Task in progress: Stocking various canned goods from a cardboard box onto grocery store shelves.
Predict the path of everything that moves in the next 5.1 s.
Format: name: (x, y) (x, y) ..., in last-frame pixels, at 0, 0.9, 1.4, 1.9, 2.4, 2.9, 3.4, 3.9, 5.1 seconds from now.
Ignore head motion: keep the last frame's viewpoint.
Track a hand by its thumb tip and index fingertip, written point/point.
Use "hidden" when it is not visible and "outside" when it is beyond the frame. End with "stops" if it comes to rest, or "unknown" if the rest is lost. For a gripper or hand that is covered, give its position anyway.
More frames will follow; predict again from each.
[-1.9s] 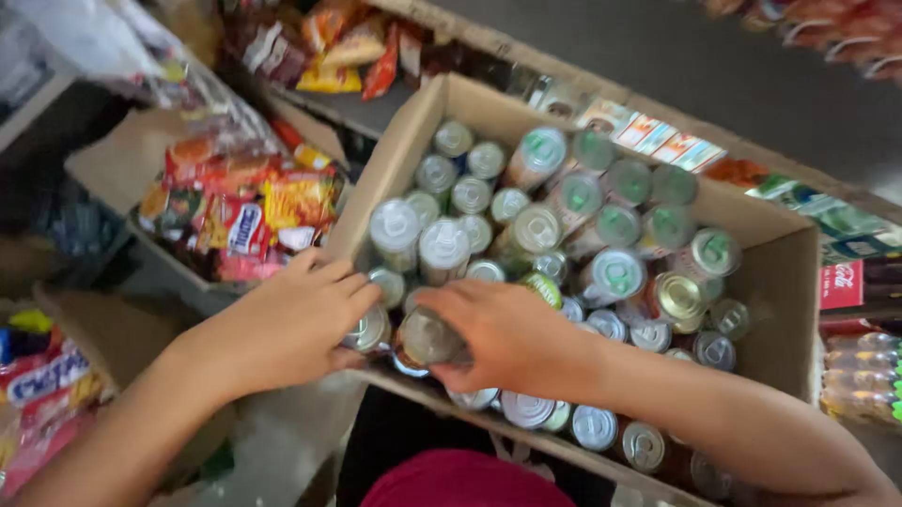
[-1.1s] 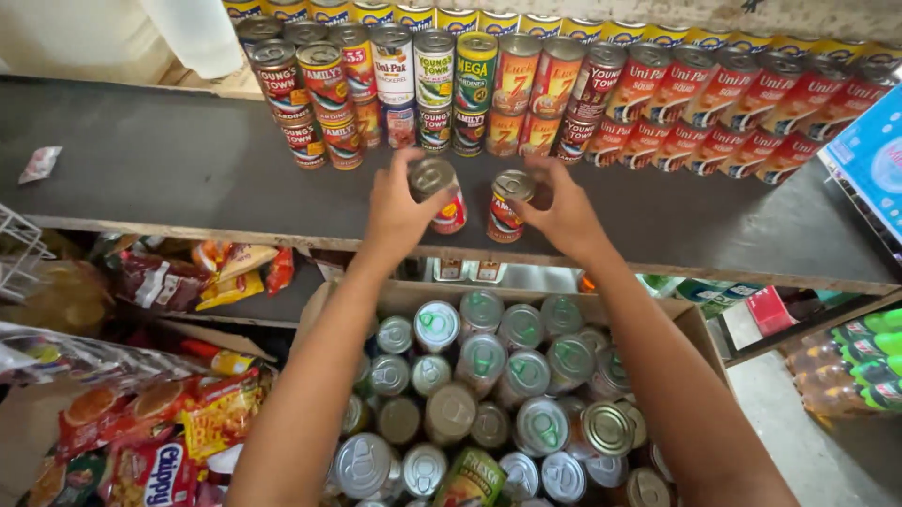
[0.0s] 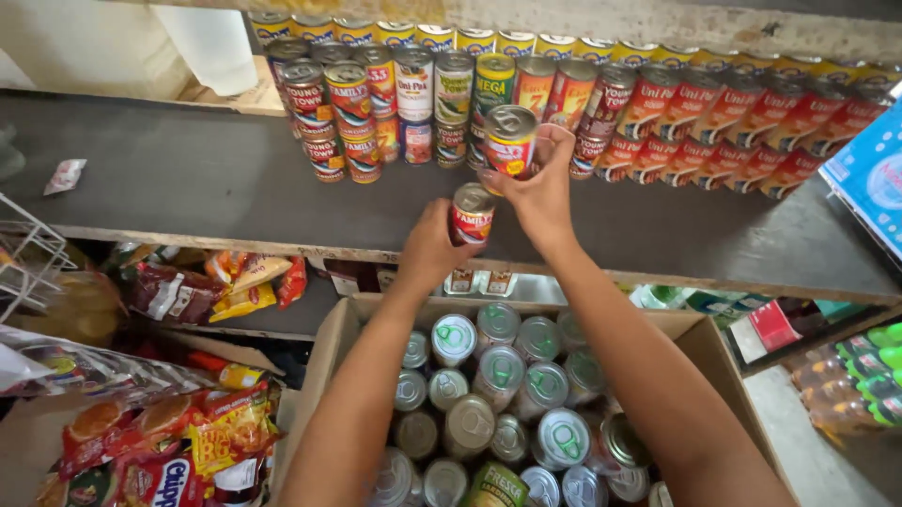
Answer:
red Family's sardine can: (472, 215) (464, 220) (428, 192) (399, 163) stops
red Family's sardine can: (509, 145) (472, 170) (430, 143) (395, 117) (394, 110) stops
left hand: (481, 244)/(453, 209) (472, 246)/(451, 214) (437, 224)/(410, 181) (407, 206)/(391, 177) stops
right hand: (483, 173)/(535, 126) (465, 236)/(475, 197) (434, 209)/(447, 177) (402, 180)/(417, 157) (408, 173)/(418, 166) (405, 154)/(422, 138) (413, 149)/(423, 128) (399, 172)/(416, 162) (400, 168)/(417, 150)

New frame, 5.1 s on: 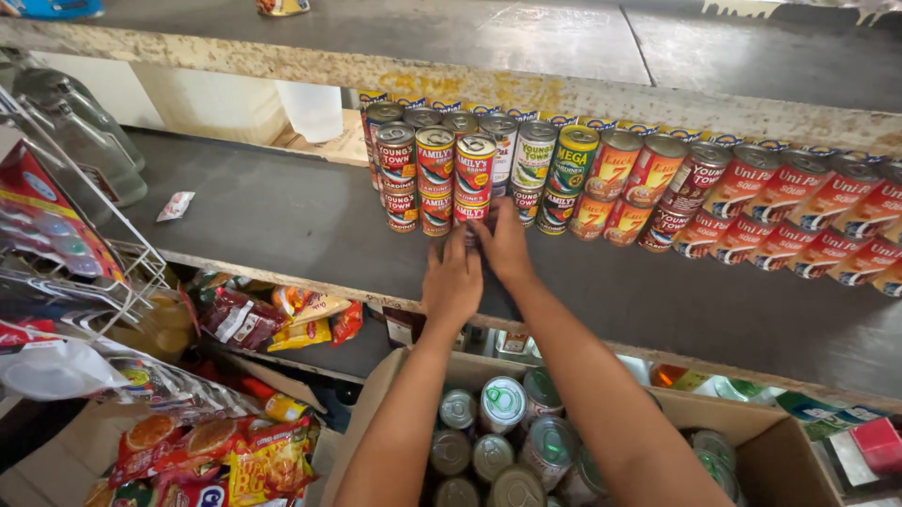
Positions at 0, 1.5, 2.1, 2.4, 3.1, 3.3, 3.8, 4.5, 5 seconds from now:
light green Fresca sardine can: (516, 490) (516, 490) (516, 490) (527, 462) (547, 267) (541, 278) (547, 277) (545, 290) (543, 288)
light green Fresca sardine can: hidden outside outside outside (634, 287) (620, 300) (625, 285) (576, 237) (560, 237)
left hand: (474, 252)/(463, 226) (569, 317)/(558, 306) outside/(547, 459) (532, 497)/(530, 423) (559, 275)/(533, 222) (551, 285)/(527, 234) (561, 312)/(539, 238) (561, 303)/(533, 267) (556, 304)/(533, 265)
right hand: (470, 219)/(489, 204) (655, 410)/(653, 371) outside outside (626, 307)/(634, 240) (614, 322)/(616, 251) (612, 316)/(642, 247) (570, 264)/(592, 215) (551, 267)/(573, 221)

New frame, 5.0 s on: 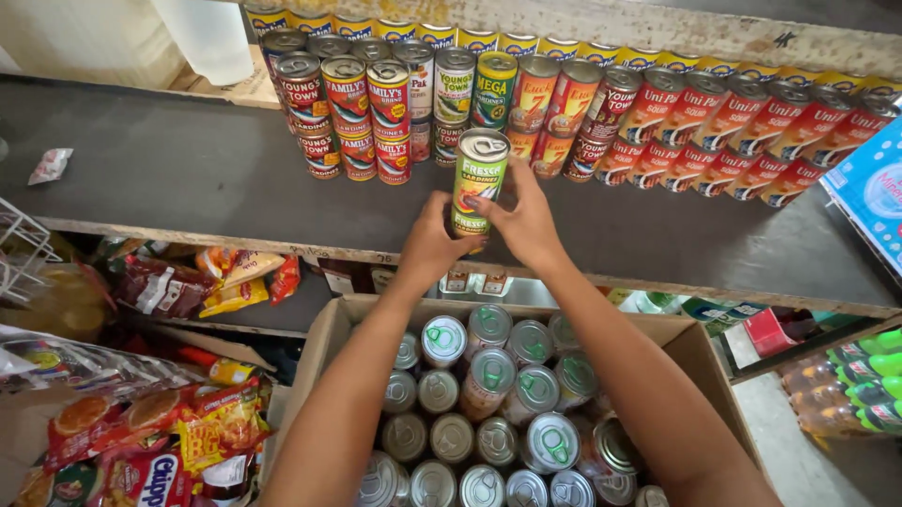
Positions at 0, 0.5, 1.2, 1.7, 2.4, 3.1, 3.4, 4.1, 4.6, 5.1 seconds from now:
light green Fresca sardine can: (469, 227) (469, 221) (441, 168) (433, 158) (434, 146) stops
light green Fresca sardine can: (479, 172) (477, 166) (444, 115) (433, 104) (435, 89) stops
white Young's Town can: (329, 481) (329, 481) (329, 481) (329, 481) (329, 481) (329, 481) (302, 482) (478, 208) (490, 201) (499, 198)
white Young's Town can: (384, 480) (384, 480) (384, 480) (384, 480) (384, 480) (384, 480) (368, 458) (554, 204) (544, 207) (543, 211)
left hand: (483, 241)/(458, 204) (478, 243)/(446, 185) (452, 192)/(426, 167) (447, 185)/(424, 164) (436, 175)/(421, 149) outside/(339, 444) (311, 495)/(318, 426) (489, 217)/(459, 148) (504, 227)/(463, 167) (512, 228)/(461, 161)
right hand: (473, 204)/(492, 153) (466, 234)/(481, 200) (440, 177)/(455, 150) (436, 164)/(453, 149) (456, 179)/(466, 148) (446, 475)/(420, 415) outside/(330, 441) (542, 215)/(570, 163) (532, 240)/(557, 178) (540, 242)/(554, 182)

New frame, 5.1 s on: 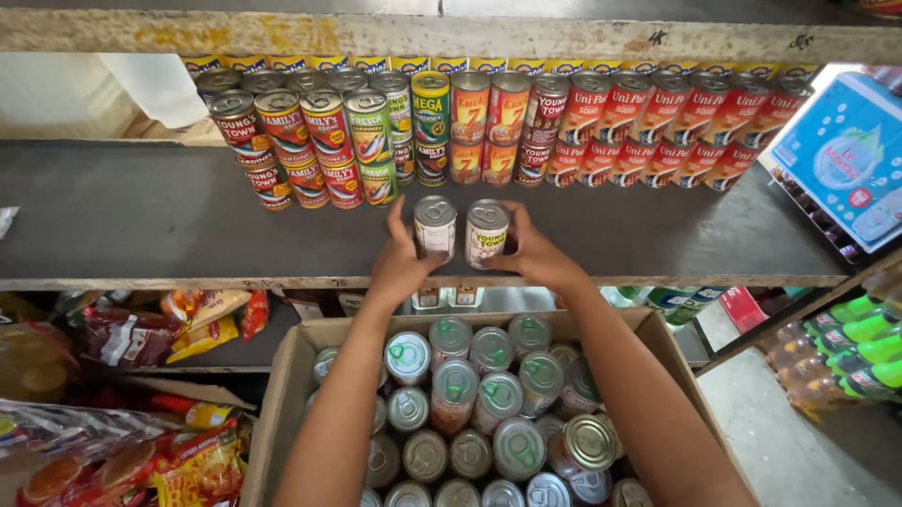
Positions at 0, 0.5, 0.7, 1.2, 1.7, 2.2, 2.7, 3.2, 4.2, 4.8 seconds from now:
white Young's Town can: (486, 234) (486, 233) (484, 234) (485, 232) (495, 217) (447, 187) (448, 184) (447, 179) (459, 182) (443, 184)
left hand: (452, 255)/(400, 195) (461, 260)/(414, 200) (451, 259)/(412, 204) (454, 266)/(422, 220) (457, 260)/(427, 224) (453, 261)/(426, 225) (454, 262)/(424, 219) (452, 263)/(419, 215) (452, 262)/(423, 227) (449, 260)/(421, 227)
right hand: (482, 265)/(491, 206) (473, 269)/(494, 207) (479, 270)/(490, 201) (483, 264)/(491, 209) (488, 242)/(499, 207) (443, 216)/(450, 170) (438, 241)/(449, 200) (452, 244)/(452, 215) (443, 223)/(474, 185) (431, 221)/(450, 189)

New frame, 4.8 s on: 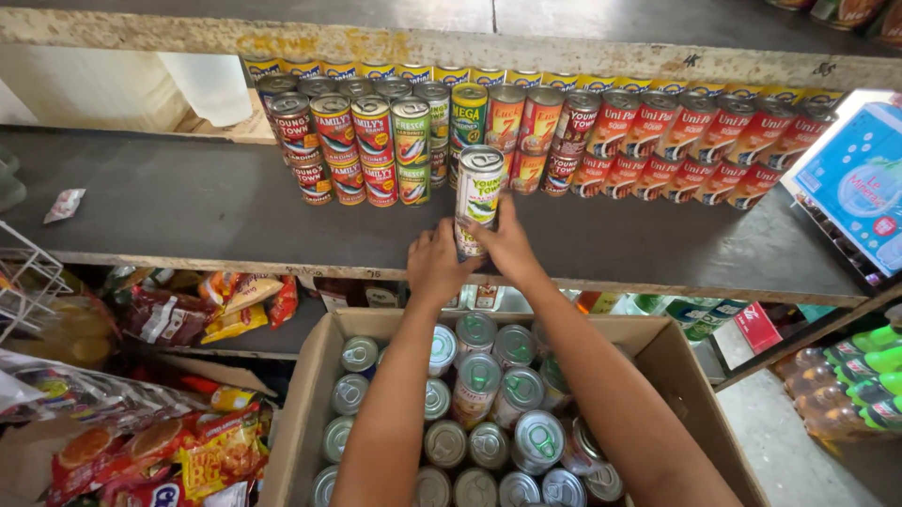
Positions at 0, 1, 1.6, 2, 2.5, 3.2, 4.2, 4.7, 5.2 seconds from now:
white Young's Town can: (471, 239) (469, 235) (471, 237) (471, 236) (473, 234) (474, 217) (448, 178) (455, 186) hidden
white Young's Town can: (479, 186) (474, 180) (477, 183) (475, 180) (478, 178) (480, 164) (451, 129) (458, 133) hidden
left hand: (482, 261)/(456, 227) (482, 248)/(452, 217) (483, 241)/(452, 191) (481, 246)/(450, 177) (477, 240)/(454, 187) (480, 220)/(451, 181) (464, 232)/(443, 179) (460, 225)/(438, 180) unknown
right hand: (467, 221)/(486, 191) (481, 209)/(481, 191) (481, 212)/(483, 191) (484, 210)/(484, 185) (485, 207)/(485, 183) (469, 217)/(489, 187) (450, 193)/(475, 169) (499, 204)/(517, 178) (652, 400)/(644, 369)

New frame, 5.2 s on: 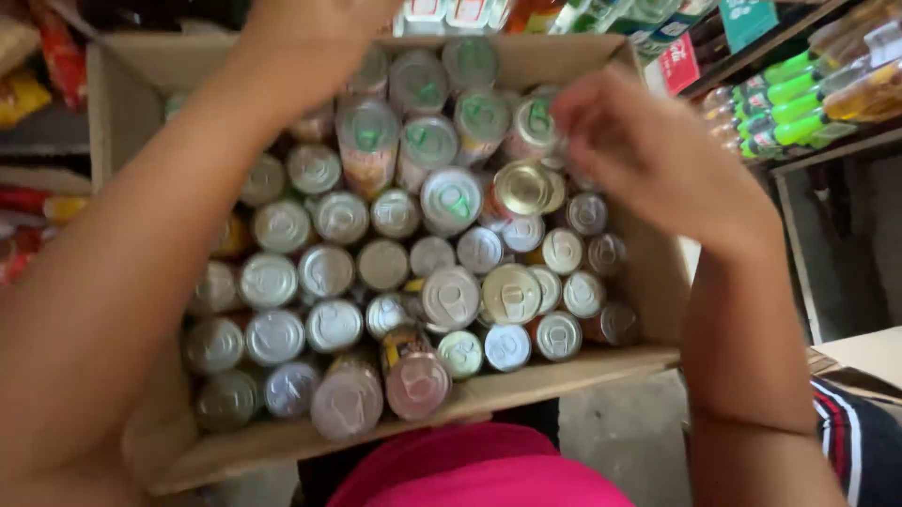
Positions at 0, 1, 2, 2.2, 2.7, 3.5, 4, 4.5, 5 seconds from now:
dark Young's Town sardine can: (447, 297) (435, 261) (405, 239) (408, 235) (427, 260) (413, 250) (393, 96) outside outside
dark green Young's Town can: (414, 375) (414, 375) (416, 312) (418, 308) (475, 195) (438, 230) outside outside outside
dark Family's can with gold lid: (509, 294) (503, 281) (482, 332) (482, 332) (482, 332) (482, 332) (482, 332) hidden hidden
right hand: (574, 154)/(571, 111) (514, 283)/(497, 235) (440, 333)/(410, 274) (445, 329)/(414, 270) (521, 202)/(517, 134) (489, 240)/(434, 177) (446, 62)/outside outside outside

